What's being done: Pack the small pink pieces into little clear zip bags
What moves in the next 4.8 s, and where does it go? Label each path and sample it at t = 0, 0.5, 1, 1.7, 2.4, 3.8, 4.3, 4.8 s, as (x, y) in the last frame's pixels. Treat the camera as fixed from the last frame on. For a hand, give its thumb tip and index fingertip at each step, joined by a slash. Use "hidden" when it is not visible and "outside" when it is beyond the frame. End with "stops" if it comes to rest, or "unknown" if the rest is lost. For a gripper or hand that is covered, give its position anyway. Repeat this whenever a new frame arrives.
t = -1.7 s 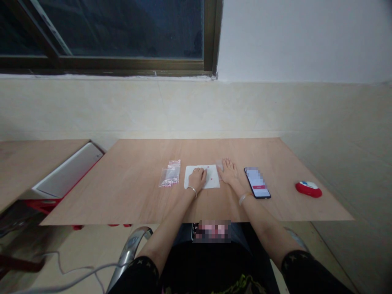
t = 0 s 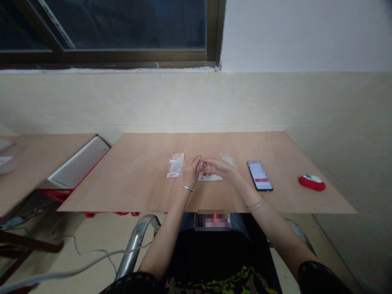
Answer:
small clear zip bag: (202, 165) (207, 165) (213, 165) (213, 164) (214, 162) (215, 161) (220, 152) (224, 149)
handful of small pink pieces: hidden hidden hidden hidden hidden hidden (217, 161) (210, 173)
left hand: (197, 166)/(202, 157) (206, 167)/(211, 156) (212, 167)/(213, 158) (213, 162)/(212, 164) (212, 161)/(213, 168) (215, 168)/(220, 168) (220, 155)/(223, 156) (209, 167)/(209, 161)
right hand: (201, 160)/(200, 166) (208, 161)/(207, 165) (213, 158)/(213, 161) (213, 159)/(214, 163) (210, 159)/(212, 164) (214, 152)/(215, 155) (208, 156)/(227, 141) (217, 149)/(231, 136)

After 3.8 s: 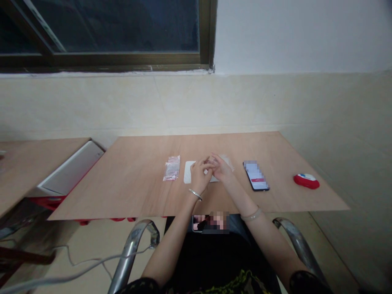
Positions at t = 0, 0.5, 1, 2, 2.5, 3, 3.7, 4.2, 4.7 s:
small clear zip bag: (210, 163) (212, 152) (214, 151) (218, 163) stops
small clear zip bag: (170, 171) (170, 171) (170, 171) (170, 171) (170, 171) (170, 171) (170, 171) (171, 168) (181, 169)
handful of small pink pieces: hidden (212, 163) (206, 175) (189, 174) (190, 173) (190, 171) (192, 174) stops
left hand: (211, 170)/(216, 170) (216, 157)/(219, 158) (205, 169)/(205, 163) (187, 170)/(187, 169) (189, 168)/(188, 170) (190, 166)/(191, 167) (187, 166)/(189, 166) (180, 173)/(170, 167) unknown
right hand: (209, 154)/(210, 157) (204, 158)/(222, 142) (212, 151)/(226, 138) (221, 163)/(227, 154) (218, 164)/(226, 155) (218, 164)/(225, 158) unknown

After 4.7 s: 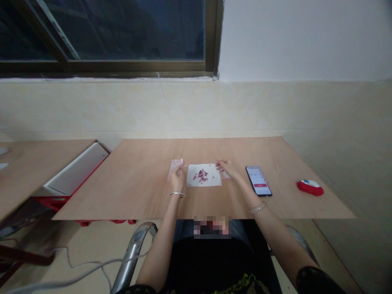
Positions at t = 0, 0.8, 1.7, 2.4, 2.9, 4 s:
small clear zip bag: (186, 172) (207, 173) (209, 172) (208, 171) (209, 170) (218, 161)
right hand: (218, 160)/(215, 164) (210, 170)/(209, 173) (206, 169)/(209, 173) (207, 168)/(208, 171) (211, 168)/(212, 172) (215, 159)/(220, 154)

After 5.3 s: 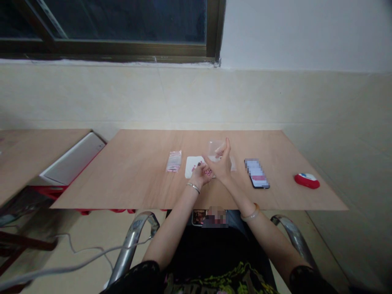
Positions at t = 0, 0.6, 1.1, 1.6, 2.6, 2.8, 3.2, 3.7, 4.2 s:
small clear zip bag: (216, 151) (223, 161) stops
handful of small pink pieces: (208, 171) (199, 176) (201, 176) (201, 175) (201, 172) stops
left hand: (208, 165)/(210, 160) (196, 174)/(200, 168) (199, 173)/(202, 169) (200, 174)/(201, 169) (197, 171)/(199, 169) (196, 170)/(200, 168) (196, 169)/(199, 168) (195, 167)/(201, 168) (181, 163)/(178, 161)
right hand: (205, 155)/(228, 139) (221, 159)/(230, 154) (220, 156)/(222, 151) (217, 160)/(221, 151) (217, 160)/(220, 153) (218, 159)/(219, 153) (217, 159)/(220, 153) (218, 159)/(221, 150) (218, 158)/(224, 151)

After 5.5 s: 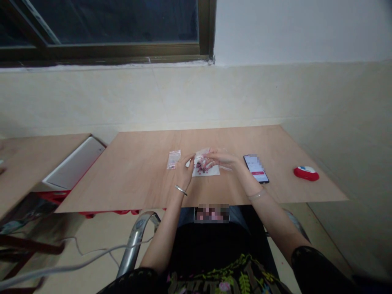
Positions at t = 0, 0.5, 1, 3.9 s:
small clear zip bag: (201, 156) (201, 153) (204, 155) (213, 150)
left hand: (195, 160)/(196, 156) (194, 158)/(195, 154) (205, 151)/(203, 156) (207, 155)/(213, 150)
right hand: (202, 156)/(200, 160) (205, 155)/(204, 157) (202, 155)/(201, 158) (202, 155)/(221, 136)

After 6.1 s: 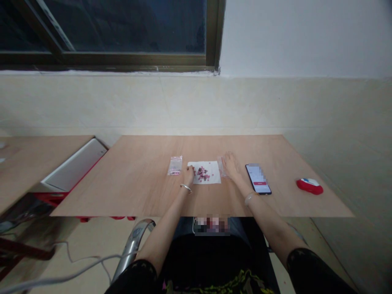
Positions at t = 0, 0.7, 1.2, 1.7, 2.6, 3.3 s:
single small pink piece: hidden hidden (211, 198) (211, 204) (197, 176) hidden
left hand: (195, 162)/(195, 162) (199, 171)/(201, 171) (202, 174)/(205, 172) (216, 209)/(218, 209) (199, 177)/(199, 176) (178, 172)/(172, 167)
right hand: (224, 159)/(226, 156) (221, 164)/(224, 157) (219, 167)/(222, 161) unknown

